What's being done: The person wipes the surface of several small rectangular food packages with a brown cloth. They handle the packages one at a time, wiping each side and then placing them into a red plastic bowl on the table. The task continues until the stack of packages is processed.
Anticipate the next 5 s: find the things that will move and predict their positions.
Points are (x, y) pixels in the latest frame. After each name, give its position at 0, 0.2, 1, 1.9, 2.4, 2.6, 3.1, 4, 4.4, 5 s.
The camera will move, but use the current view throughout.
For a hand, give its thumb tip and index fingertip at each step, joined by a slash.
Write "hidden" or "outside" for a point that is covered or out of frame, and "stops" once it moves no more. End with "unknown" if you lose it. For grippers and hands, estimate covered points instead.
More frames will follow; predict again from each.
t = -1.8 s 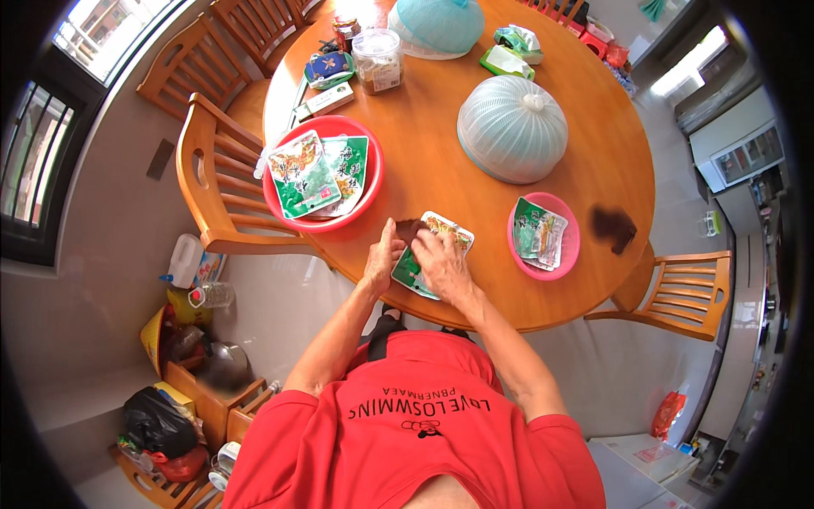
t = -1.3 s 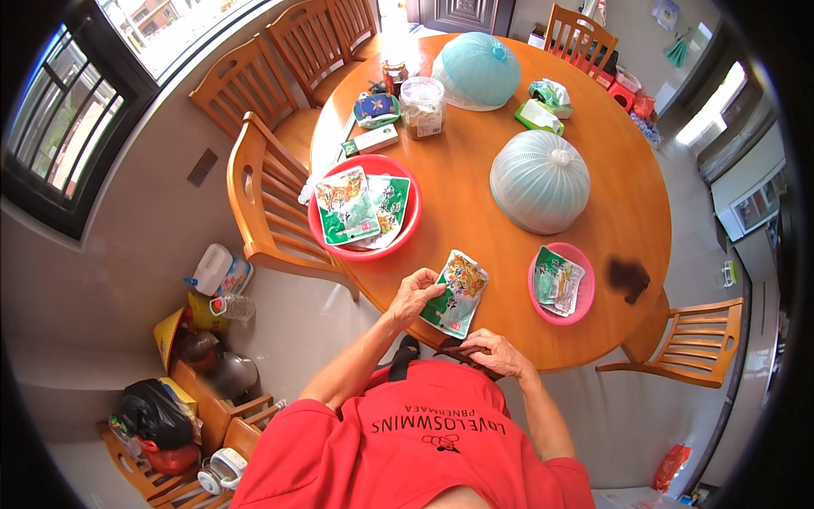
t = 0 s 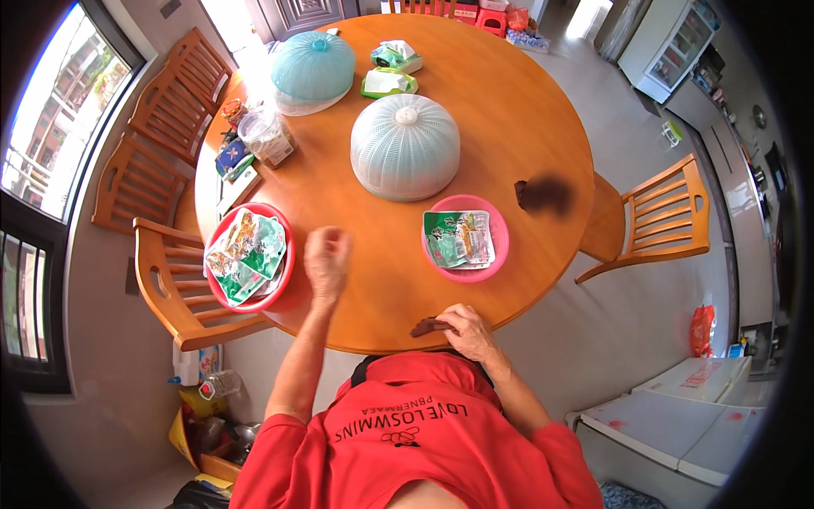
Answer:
green and white food packet: (455, 238) (455, 238) (435, 228) (370, 287) (371, 291) (374, 291) (373, 291) (366, 288) stops
brown cloth: (432, 327) (471, 314) (476, 312) (374, 280) (395, 279) (395, 304) (357, 264) (381, 273) (343, 281) (403, 274)
left hand: (345, 238)/(336, 233) (417, 234)/(405, 230) (391, 222)/(386, 229) (347, 293)/(346, 283) (350, 292)/(348, 284) (350, 292)/(348, 284) (331, 286)/(346, 283) stops
right hand: (447, 329)/(441, 319) (484, 319)/(481, 308) (488, 315)/(485, 304) (351, 288)/(348, 281) (402, 290)/(398, 280) (399, 325)/(392, 317) (358, 284)/(357, 273) (380, 279)/(375, 266) (355, 301)/(344, 288) (405, 295)/(402, 275)

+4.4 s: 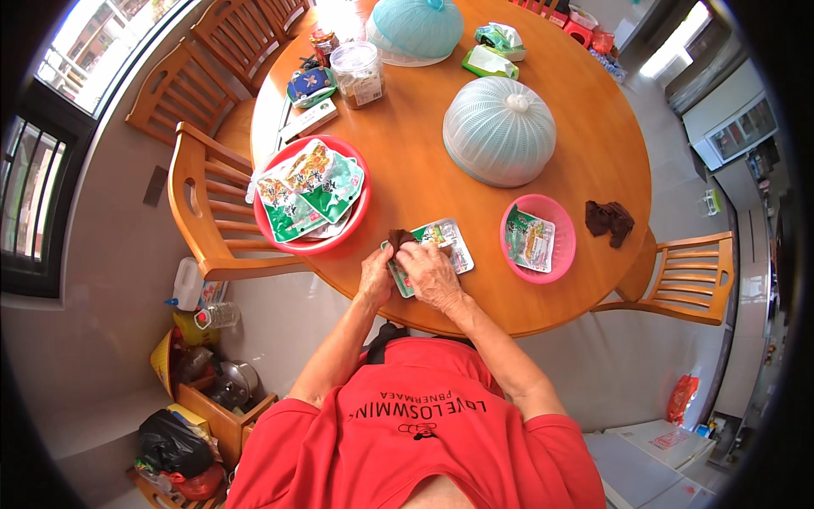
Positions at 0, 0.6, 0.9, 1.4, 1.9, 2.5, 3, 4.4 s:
brown cloth: (406, 244) (466, 255) (434, 276) (445, 277) (426, 228) (434, 250) (466, 290) (432, 247)
left hand: (389, 245)/(399, 244) (390, 245)/(399, 243) (389, 244)/(399, 241) (390, 244)/(400, 241) (390, 244)/(403, 241) (390, 246)/(401, 242) (387, 234)/(396, 230) (425, 304)/(435, 291)
right hand: (411, 269)/(405, 252) (461, 276)/(465, 255) (426, 304)/(426, 287) (430, 297)/(433, 287) (417, 251)/(414, 236) (440, 256)/(440, 234) (481, 299)/(476, 282) (439, 268)/(438, 252)

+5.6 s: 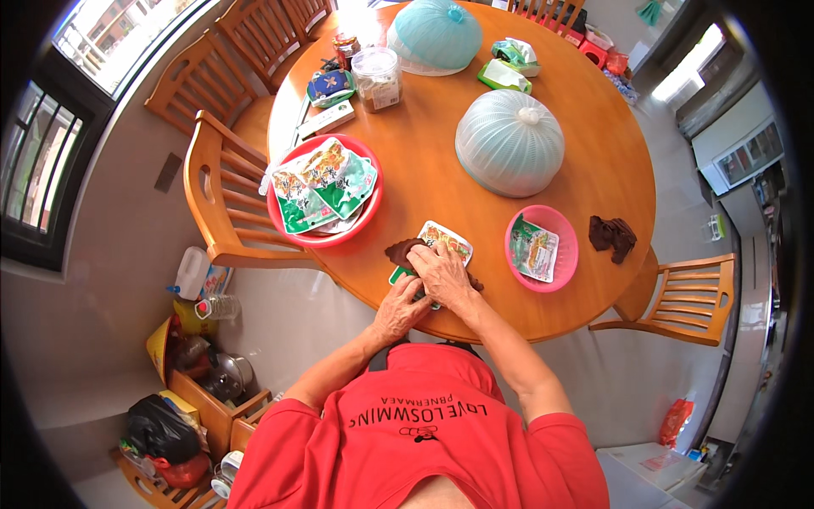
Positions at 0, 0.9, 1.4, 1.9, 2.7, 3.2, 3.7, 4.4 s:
brown cloth: (411, 256) (439, 283) (454, 266) (470, 277) (446, 289) (456, 267) (478, 285) (426, 285)
left hand: (427, 309)/(435, 293) (443, 255)/(438, 229) (416, 249)/(419, 251) (415, 253)/(417, 254) (420, 262)/(418, 254) (419, 262)/(417, 253) (423, 261)/(421, 255) (415, 246)/(422, 254)
right hand: (422, 272)/(415, 258) (448, 297)/(443, 288) (431, 259)/(428, 244) (470, 300)/(470, 277) (452, 314)/(445, 296) (438, 275)/(439, 256) (473, 301)/(475, 289) (428, 310)/(418, 293)

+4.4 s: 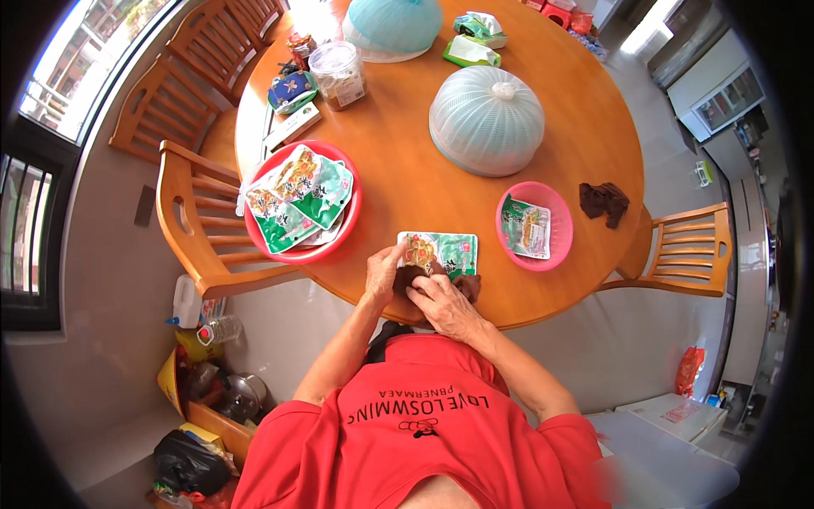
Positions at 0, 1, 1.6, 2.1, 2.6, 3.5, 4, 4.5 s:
green and white food packet: (438, 260) (302, 202) (300, 211) stops
green and white food packet: (525, 228) (525, 228) (525, 228) (525, 228) (513, 227) (524, 226) (408, 249) (426, 257)
brown cloth: (421, 281) (477, 286) (479, 288) (471, 288) (465, 289) (470, 293) (473, 287) (423, 259)
left hand: (403, 242)/(412, 248) (268, 212)/(266, 204) (278, 208)/(252, 195) (480, 231)/(479, 210) (490, 211)/(482, 200) (494, 212)/(490, 206) (372, 248)/(374, 243) (390, 251)/(399, 254)
right hand: (428, 305)/(414, 290) (481, 289)/(481, 282) (480, 290)/(480, 282) (468, 296)/(471, 286) (465, 303)/(466, 291) (466, 295)/(466, 285) (473, 285)/(472, 277) (404, 269)/(398, 246)

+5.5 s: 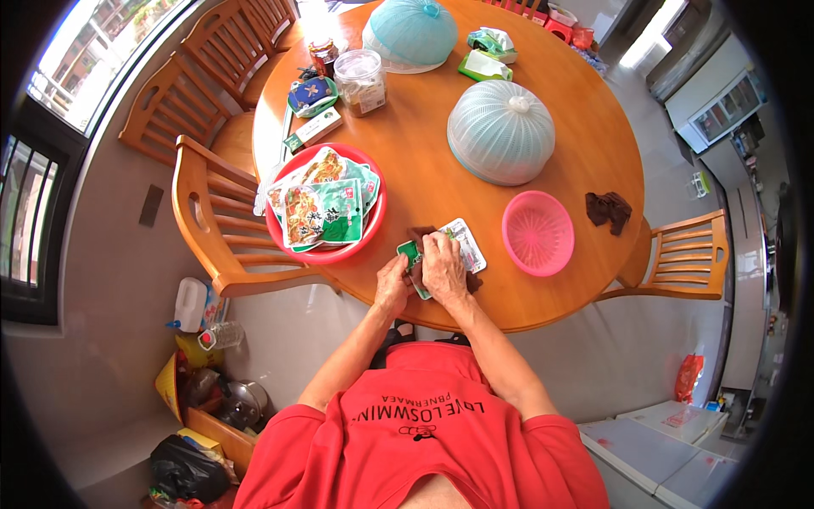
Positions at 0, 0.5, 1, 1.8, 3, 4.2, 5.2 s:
green and white food packet: (441, 257) (436, 256) (435, 259) (433, 257) (437, 256) (431, 251) (448, 282)
brown cloth: (435, 258) (471, 268) (449, 232) (465, 262) (441, 244) (458, 248) (458, 265)
left hand: (402, 254)/(413, 255) (400, 255)/(410, 251) (397, 253)/(408, 249) (396, 252)/(407, 246) (395, 252)/(412, 250) (392, 253)/(408, 250) (428, 278)/(424, 260)
right hand: (428, 255)/(427, 239) (470, 290)/(474, 267) (436, 257)/(442, 239) (458, 287)/(457, 267) (443, 252)/(444, 233) (457, 278)/(454, 262) (441, 274)/(439, 257)

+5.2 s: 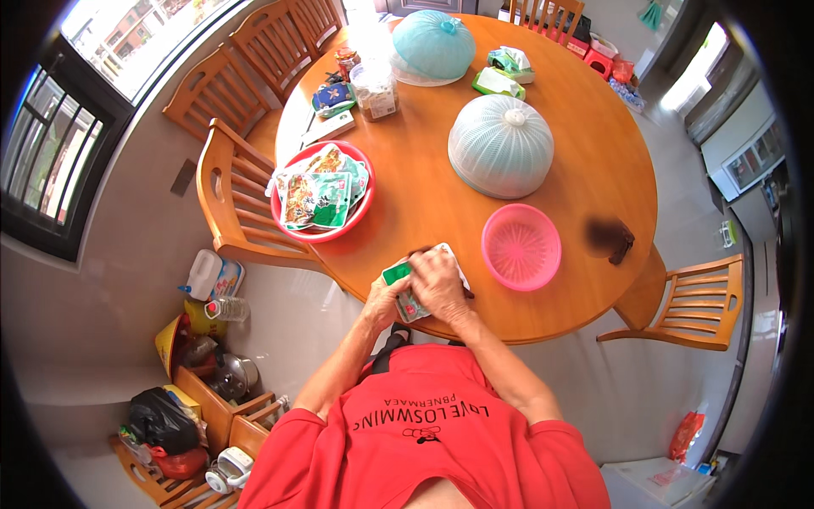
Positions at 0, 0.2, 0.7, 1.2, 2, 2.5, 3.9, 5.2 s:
brown cloth: (434, 266) (426, 266) (407, 272) (421, 256) (432, 263) (452, 275) (428, 273) hidden
left hand: (407, 276)/(408, 259) (399, 276)/(409, 268) (391, 272)/(415, 272) (390, 272)/(417, 270) (389, 271)/(411, 268) (413, 284)/(411, 270) (411, 285)/(412, 271) (394, 272)/(410, 266)
right hand: (417, 272)/(417, 255) (420, 278)/(420, 262) (402, 290)/(403, 276) (424, 274)/(423, 255) (440, 281)/(433, 259) (449, 301)/(453, 278) (423, 279)/(431, 261) (451, 299)/(450, 294)

